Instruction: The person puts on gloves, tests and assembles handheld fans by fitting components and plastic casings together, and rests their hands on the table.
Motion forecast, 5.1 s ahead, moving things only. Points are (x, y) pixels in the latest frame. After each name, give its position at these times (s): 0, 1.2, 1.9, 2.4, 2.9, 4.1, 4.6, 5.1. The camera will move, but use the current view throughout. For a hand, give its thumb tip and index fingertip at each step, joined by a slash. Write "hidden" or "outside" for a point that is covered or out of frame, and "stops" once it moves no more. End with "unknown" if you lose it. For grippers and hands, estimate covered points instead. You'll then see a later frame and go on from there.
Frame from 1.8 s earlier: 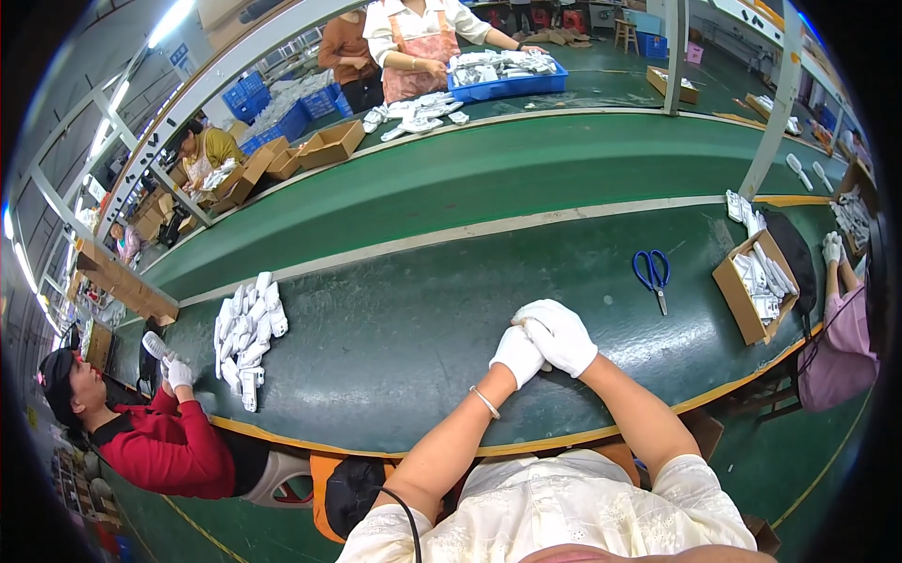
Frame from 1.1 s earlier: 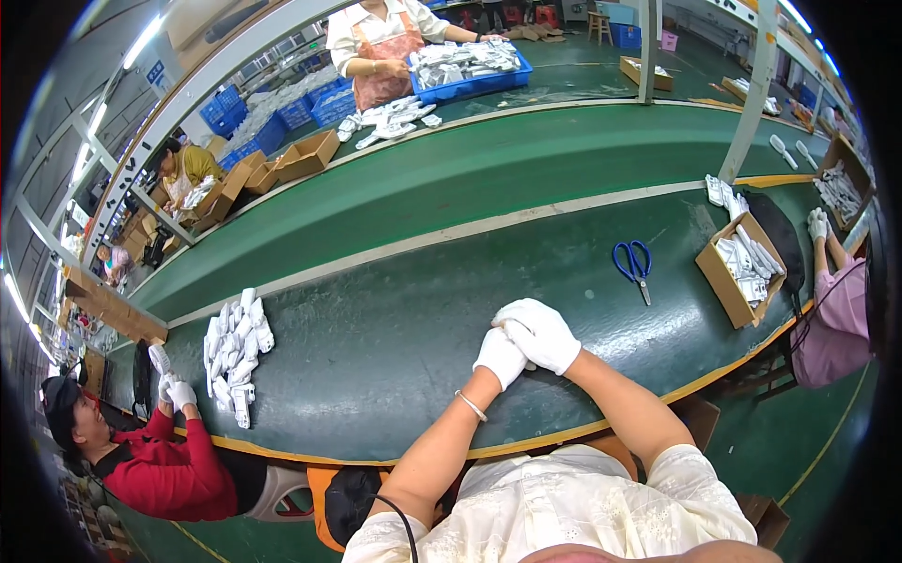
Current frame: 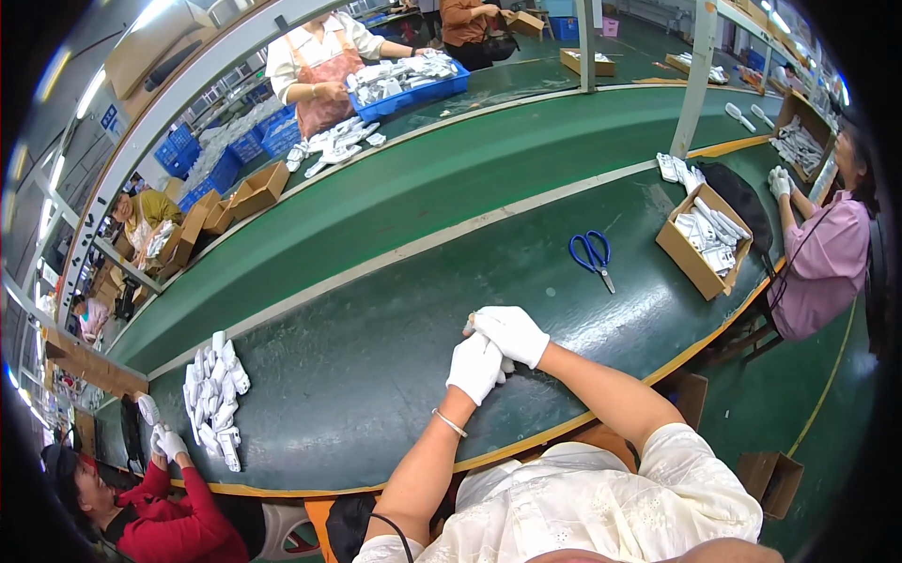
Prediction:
left hand: (494, 331)/(505, 344) (494, 329)/(504, 342) (516, 340)/(517, 329) (639, 360)/(627, 351) (633, 350)/(619, 350) (624, 378)/(625, 351) (454, 479)/(452, 467) (378, 502)/(350, 492)
right hand: (472, 319)/(471, 336) (474, 317)/(473, 332) (457, 271)/(459, 287) (429, 319)/(436, 316) (436, 298)/(437, 292) (437, 309)/(429, 287) (436, 315)/(430, 297) (430, 322)/(428, 305)

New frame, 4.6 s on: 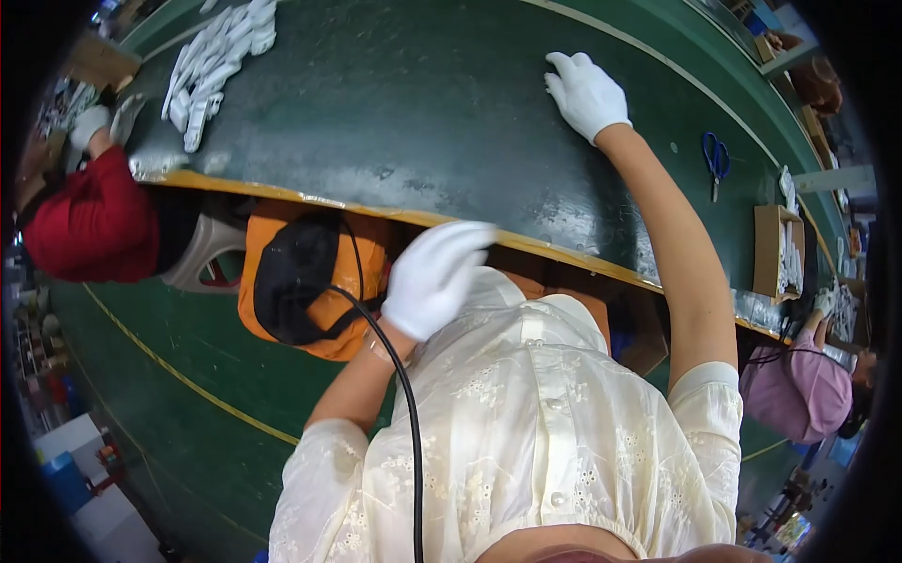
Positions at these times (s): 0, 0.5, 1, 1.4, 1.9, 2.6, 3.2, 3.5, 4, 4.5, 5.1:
left hand: (474, 254)/(485, 236) (334, 248)/(310, 221) (323, 261)/(317, 230) (515, 213)/(530, 202) (645, 150)/(650, 141) (621, 113)/(628, 107) (597, 89)/(600, 88) (597, 86)/(600, 86) (602, 96)/(606, 94) (616, 111)/(623, 104) (633, 108)/(634, 105)
right hand: (549, 77)/(552, 59) (546, 75)/(553, 61) (545, 76)/(551, 66) (538, 82)/(546, 72) (525, 141)/(522, 109) (531, 140)/(532, 120) (544, 130)/(545, 116) (545, 127)/(548, 113) (543, 136)/(542, 125) (546, 145)/(546, 127) (581, 125)/(564, 115)

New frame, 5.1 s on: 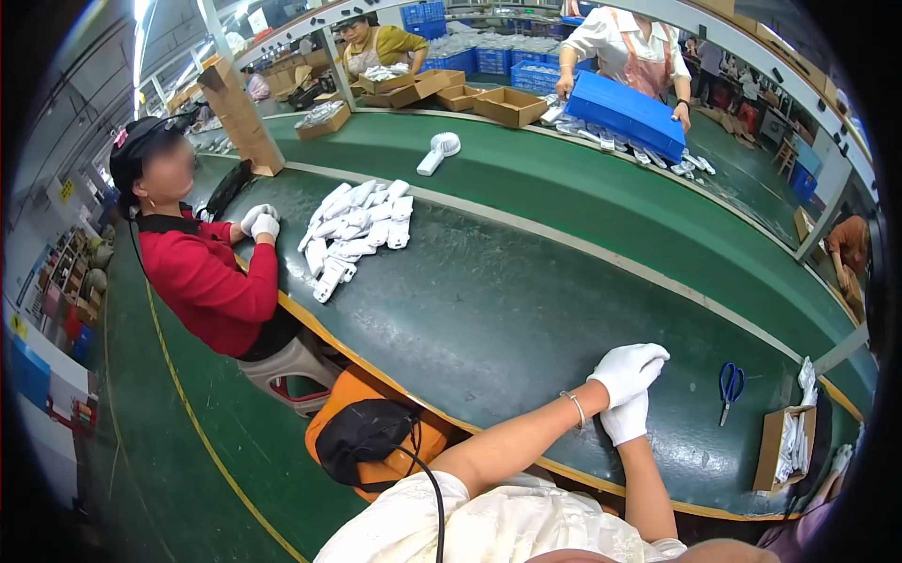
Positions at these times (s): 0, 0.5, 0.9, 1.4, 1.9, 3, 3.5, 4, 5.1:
right hand: (621, 370)/(610, 360) (600, 378)/(606, 364) (595, 382)/(601, 368) (595, 383)/(600, 368) stops

